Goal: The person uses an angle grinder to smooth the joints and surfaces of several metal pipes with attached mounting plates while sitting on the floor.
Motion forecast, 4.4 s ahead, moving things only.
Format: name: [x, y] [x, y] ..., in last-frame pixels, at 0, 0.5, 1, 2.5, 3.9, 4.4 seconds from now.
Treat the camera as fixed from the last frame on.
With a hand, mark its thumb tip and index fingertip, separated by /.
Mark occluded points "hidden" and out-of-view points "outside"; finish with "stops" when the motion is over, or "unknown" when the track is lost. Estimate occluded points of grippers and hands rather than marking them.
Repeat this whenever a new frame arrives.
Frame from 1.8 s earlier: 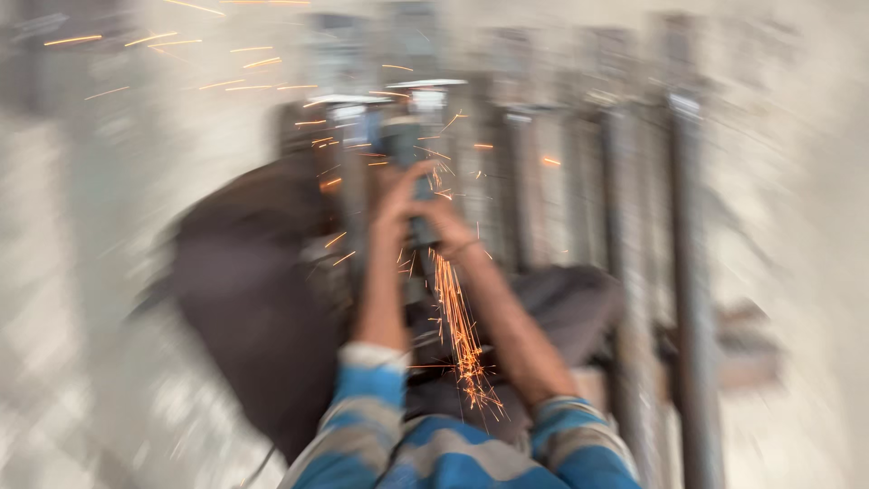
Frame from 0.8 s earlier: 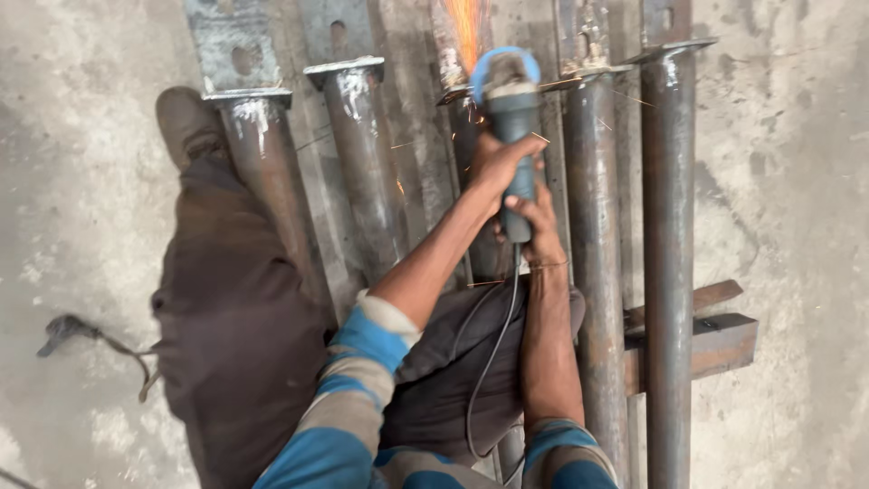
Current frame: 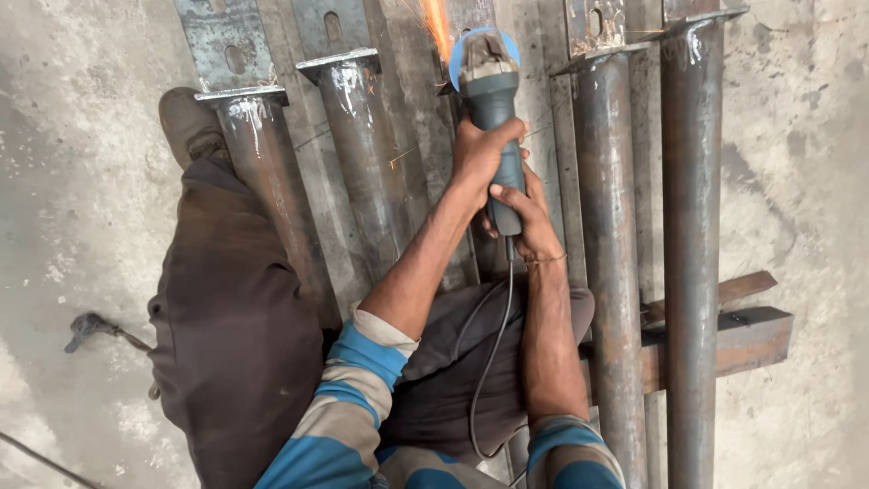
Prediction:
angle grinder with blue disc: [496, 125] [494, 127] [512, 116] [498, 125] [538, 130] [527, 126]
left hand: [523, 130]/[513, 128] [519, 132]/[512, 133] [539, 123]/[532, 125] [525, 125]/[516, 127] [565, 138]/[540, 121] [557, 130]/[546, 131]
right hand: [497, 190]/[492, 169] [498, 195]/[495, 166] [503, 183]/[505, 159] [493, 187]/[493, 166] [523, 186]/[515, 173] [507, 190]/[524, 163]

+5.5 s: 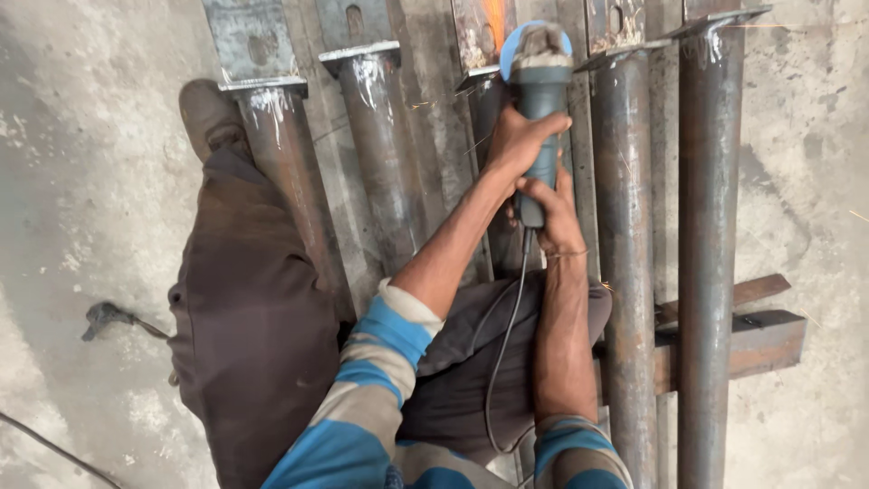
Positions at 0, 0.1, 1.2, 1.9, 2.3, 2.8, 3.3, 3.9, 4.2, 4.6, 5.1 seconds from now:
angle grinder with blue disc: [538, 117] [538, 117] [539, 122] [561, 134] [560, 129] [558, 122] [556, 119] [553, 147] [598, 164] [609, 163] [605, 167]
left hand: [558, 121]/[546, 119] [561, 123]/[549, 124] [566, 127]/[553, 130] [582, 145]/[557, 134] [585, 134]/[565, 132] [584, 125]/[574, 132] [580, 122]/[570, 130] [579, 171]/[554, 132] [617, 248]/[617, 228] outside outside
right hand: [519, 184]/[522, 161] [522, 183]/[524, 160] [523, 187]/[527, 159] [536, 194]/[530, 181] [540, 184]/[534, 171] [540, 178]/[539, 160] [538, 177]/[537, 159] [521, 206]/[523, 176] [554, 198]/[550, 180] [577, 193]/[571, 169] [575, 198]/[574, 172]

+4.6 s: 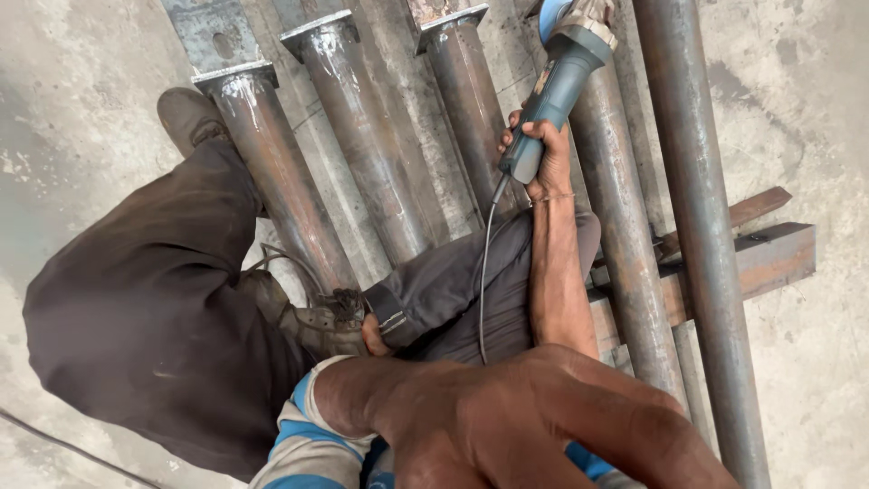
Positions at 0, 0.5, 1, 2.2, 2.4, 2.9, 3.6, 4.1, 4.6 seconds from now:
angle grinder with blue disc: [558, 90] [554, 94] [550, 95] [490, 82] [482, 86] [521, 83] [489, 86] [483, 81] [479, 92]
left hand: outside outside outside [514, 90]/[495, 85] [507, 94]/[486, 76] [543, 96]/[526, 92] [512, 81]/[510, 83] [506, 77]/[503, 77] [502, 81]/[490, 74]
right hand: [530, 127]/[525, 106] [529, 131]/[527, 108] [529, 130]/[523, 106] [479, 138]/[485, 113] [471, 146]/[477, 121] [499, 139]/[505, 114] [497, 144]/[497, 113] [490, 143]/[493, 109] [482, 148]/[482, 124]

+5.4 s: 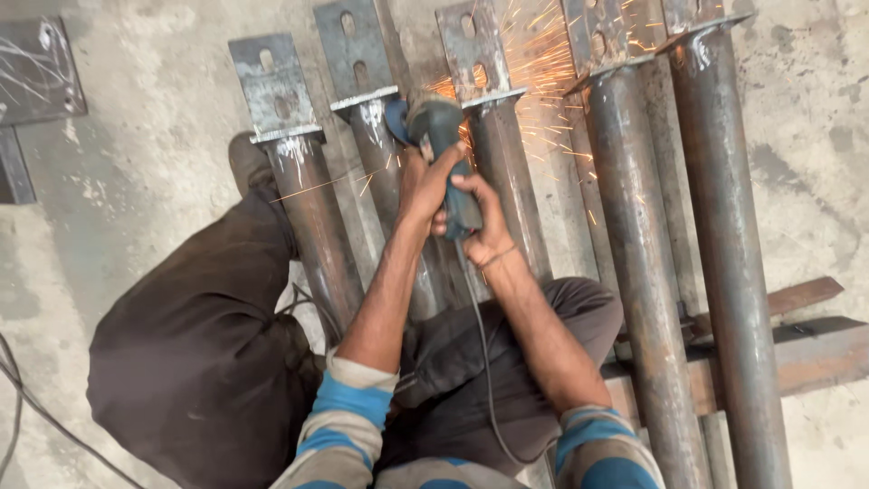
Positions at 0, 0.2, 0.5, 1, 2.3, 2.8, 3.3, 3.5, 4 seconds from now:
angle grinder with blue disc: [444, 160] [444, 157] [445, 158] [450, 164] [441, 164] [446, 170] [446, 161] [445, 167] [479, 178]
left hand: [458, 144]/[433, 150] [458, 147]/[433, 158] [456, 143]/[439, 154] [461, 139]/[442, 157] [456, 151]/[431, 159] [460, 149]/[436, 157] [456, 147]/[444, 152] [451, 151]/[424, 149] [505, 184]/[495, 182]
right hand: [459, 177]/[441, 181] [457, 178]/[441, 183] [456, 176]/[434, 184] [461, 175]/[443, 176] [453, 184]/[434, 186] [458, 188]/[437, 188] [454, 176]/[438, 180] [453, 183]/[435, 187] [473, 241]/[476, 204]

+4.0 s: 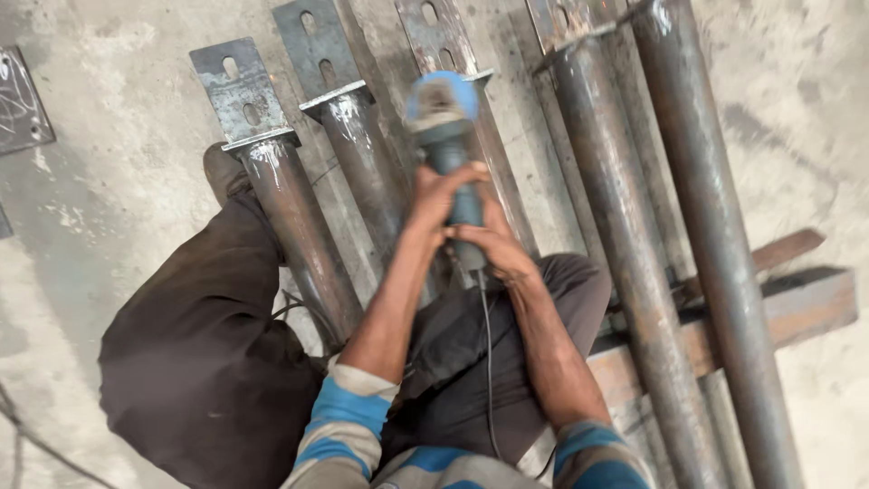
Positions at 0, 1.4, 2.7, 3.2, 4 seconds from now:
angle grinder with blue disc: [452, 166] [490, 166] [503, 165] [504, 173] [496, 168]
left hand: [478, 170]/[469, 168] [506, 164]/[506, 165] [522, 161]/[531, 167] [520, 168]/[523, 169] [519, 164]/[520, 171]
right hand: [450, 231]/[452, 192] [490, 229]/[499, 186] [510, 217]/[521, 175] [509, 225]/[522, 178] [506, 219]/[514, 184]

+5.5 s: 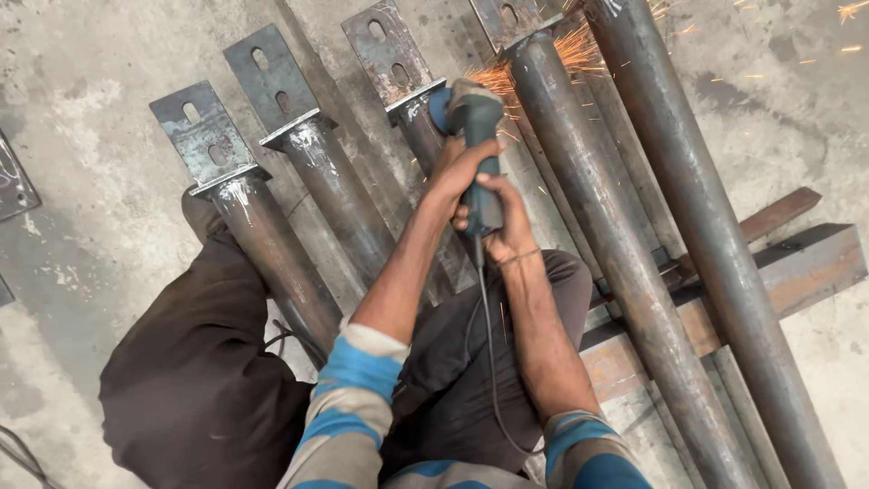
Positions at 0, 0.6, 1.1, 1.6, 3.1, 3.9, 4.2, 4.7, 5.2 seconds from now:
angle grinder with blue disc: [477, 149] [482, 150] [476, 160] [480, 165] [483, 152] [498, 141] [473, 153] [487, 143] [494, 145]
left hand: [496, 146]/[491, 156] [502, 165]/[477, 127] [498, 150]/[475, 152] [497, 152]/[491, 162] [506, 155]/[495, 146] [517, 138]/[494, 123] [502, 153]/[503, 148] [513, 143]/[511, 143] [518, 143]/[520, 141]
right hand: [487, 176]/[473, 175] [473, 206]/[469, 187] [482, 189]/[464, 193] [488, 180]/[467, 189] [487, 197]/[486, 194] [503, 189]/[505, 187] [486, 194]/[491, 187] [496, 187]/[502, 184] [497, 193]/[508, 182]

